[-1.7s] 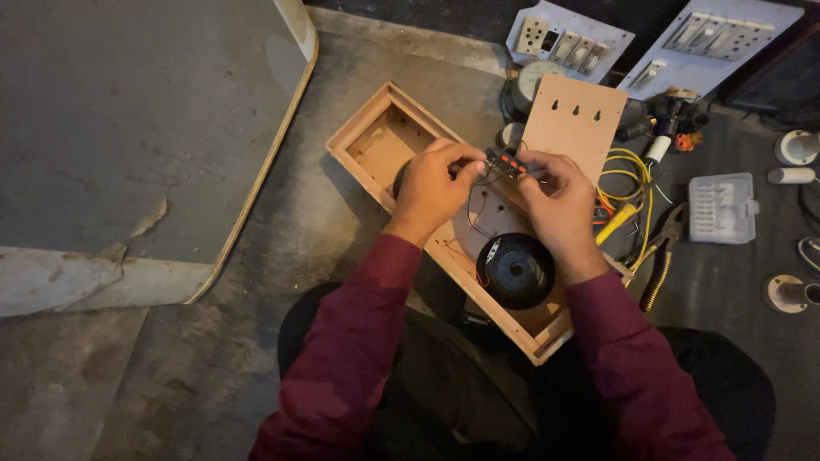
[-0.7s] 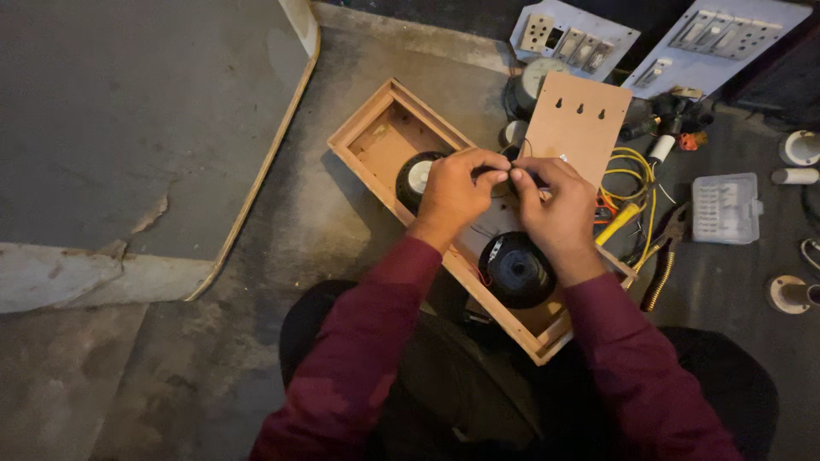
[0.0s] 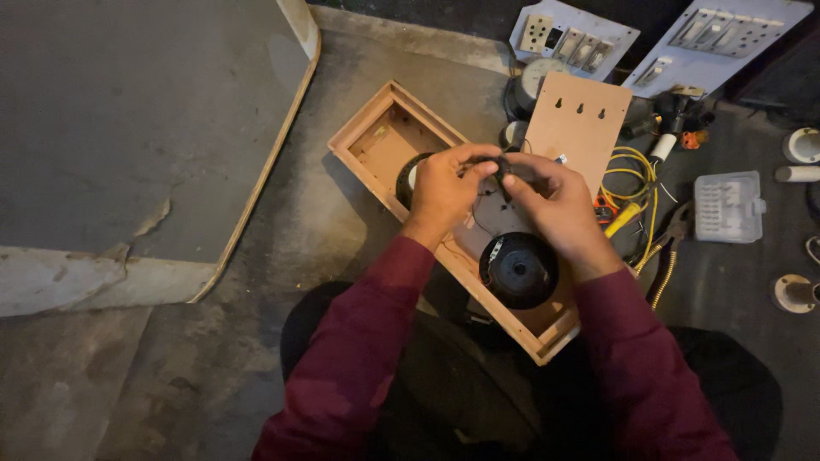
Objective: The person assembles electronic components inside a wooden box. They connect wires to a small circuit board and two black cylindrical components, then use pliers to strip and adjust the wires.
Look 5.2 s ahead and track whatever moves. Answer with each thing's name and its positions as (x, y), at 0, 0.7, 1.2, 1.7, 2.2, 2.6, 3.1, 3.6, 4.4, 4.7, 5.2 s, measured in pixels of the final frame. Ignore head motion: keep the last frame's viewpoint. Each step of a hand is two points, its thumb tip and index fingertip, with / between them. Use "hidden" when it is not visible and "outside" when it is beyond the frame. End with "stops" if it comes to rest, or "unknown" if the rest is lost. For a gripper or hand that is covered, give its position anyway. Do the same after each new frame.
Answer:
left hand: (492, 167)/(495, 153) (494, 169)/(489, 162) (488, 171)/(494, 164) (489, 171)/(493, 149) (491, 174)/(494, 147) (491, 177)/(495, 147) (497, 175)/(499, 153) (496, 176)/(499, 156) (496, 185)/(499, 150) stops
right hand: (508, 185)/(505, 161) (507, 184)/(513, 155) (496, 190)/(514, 158) (501, 185)/(513, 156) (502, 186)/(510, 159) (513, 176)/(513, 158) (517, 176)/(515, 157) (515, 177)/(513, 161) (514, 178)/(517, 169) (505, 186)/(506, 177) (508, 193)/(509, 184)

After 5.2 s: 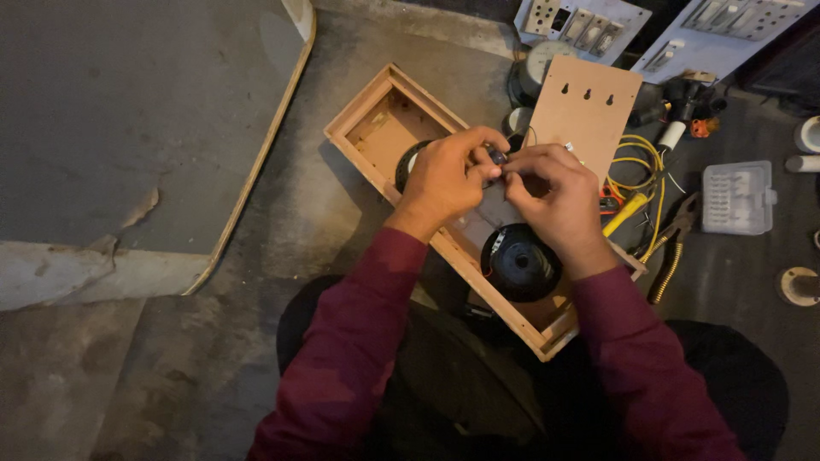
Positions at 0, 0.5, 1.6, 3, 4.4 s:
left hand: (492, 168)/(501, 147) (504, 168)/(504, 147) (493, 160)/(490, 141) (495, 171)/(486, 158) (487, 153)/(501, 142)
right hand: (511, 178)/(511, 168) (516, 165)/(528, 164) (511, 158)/(516, 151) (509, 165)/(518, 162) (516, 167)/(515, 154)

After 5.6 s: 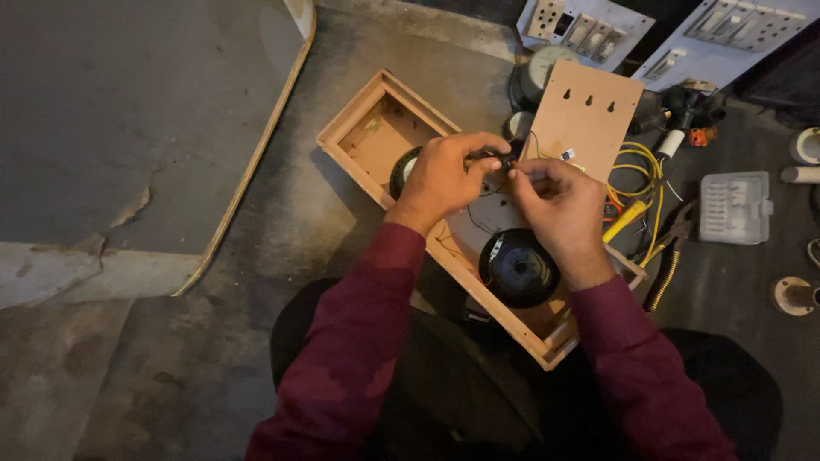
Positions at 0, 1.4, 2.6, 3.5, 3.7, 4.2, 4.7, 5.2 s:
right hand: (515, 173)/(520, 169) (515, 176)/(522, 168) (508, 182)/(511, 167) (520, 165)/(522, 164) (512, 173)/(516, 160) (520, 162)/(538, 162) (514, 169)/(521, 163) (514, 167)/(521, 157)

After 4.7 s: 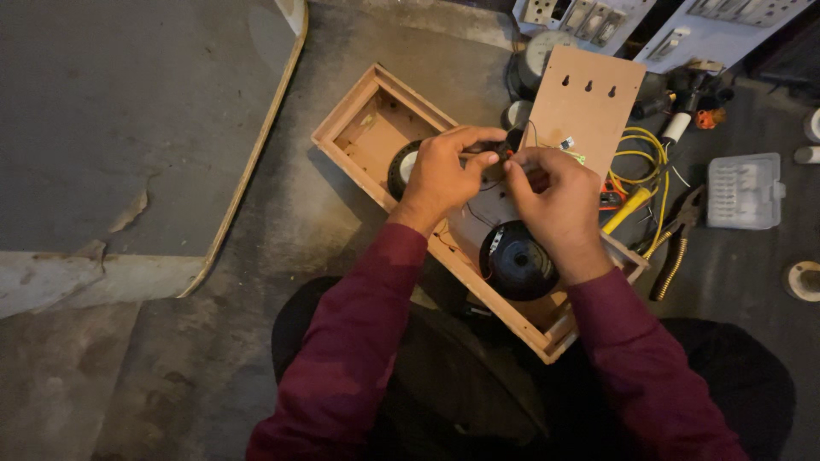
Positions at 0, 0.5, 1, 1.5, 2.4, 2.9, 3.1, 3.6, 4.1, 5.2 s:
left hand: (495, 154)/(501, 131) (493, 159)/(505, 133) (468, 149)/(486, 126) (481, 151)/(488, 130) (473, 147)/(488, 120) (474, 128)/(486, 117) (474, 134)/(485, 111) (482, 141)/(496, 121) (482, 142)/(492, 131) (483, 139)/(490, 126)
right hand: (510, 166)/(517, 159) (510, 163)/(517, 154) (527, 158)/(528, 145) (501, 175)/(509, 157) (495, 171)/(520, 151) (492, 165)/(495, 159) (495, 164)/(500, 158) (502, 169)/(505, 164) (502, 162)/(507, 152) (498, 163)/(505, 150)

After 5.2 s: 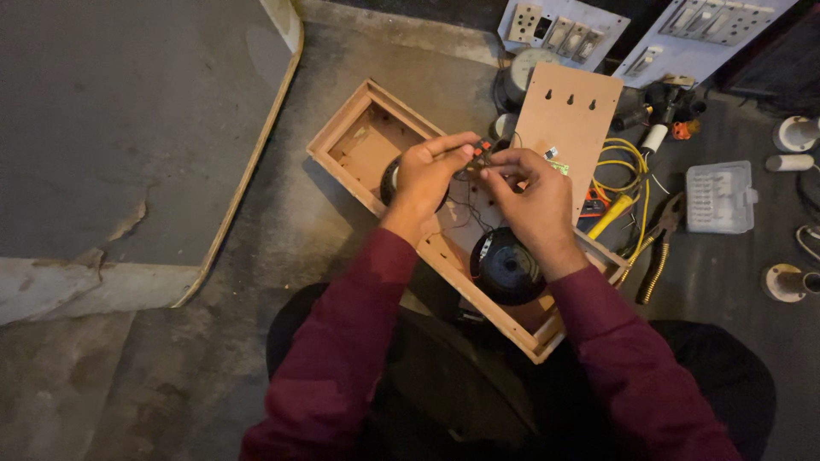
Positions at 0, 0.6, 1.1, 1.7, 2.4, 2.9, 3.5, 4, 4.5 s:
small black terminal board with red clips and thin wires: (478, 152) (480, 156) (442, 136) (451, 146) (462, 156) (471, 155) (475, 159) stops
left hand: (471, 150)/(478, 137) (478, 158)/(482, 147) (432, 132)/(436, 120) (437, 136)/(441, 123) (450, 143)/(462, 127) (468, 150)/(473, 141) (470, 146)/(472, 145) (479, 152)/(479, 147) (478, 160)/(480, 146)
right hand: (485, 172)/(493, 160) (490, 169)/(494, 157) (469, 198)/(491, 212) (471, 185)/(478, 168) (492, 167)/(495, 155) (494, 166)/(498, 161) (498, 165)/(505, 166) stops

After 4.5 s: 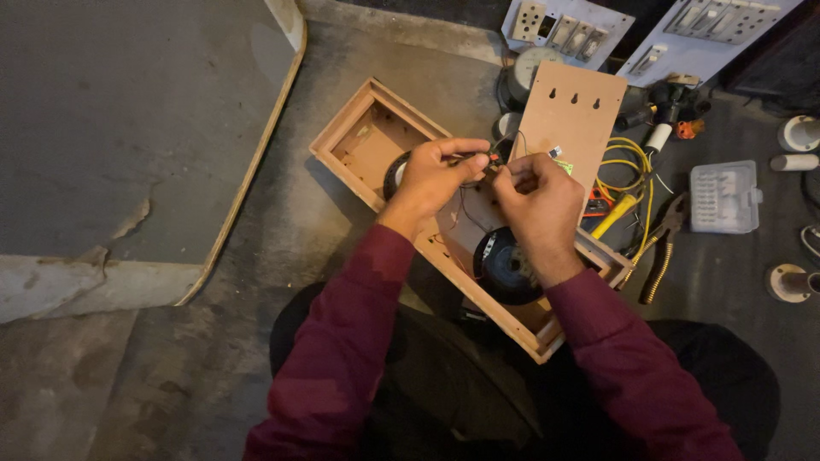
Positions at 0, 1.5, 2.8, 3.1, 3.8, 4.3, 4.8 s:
right hand: (505, 168)/(514, 171) (503, 170)/(508, 169) (510, 164)/(516, 157) (509, 167)/(512, 156) stops

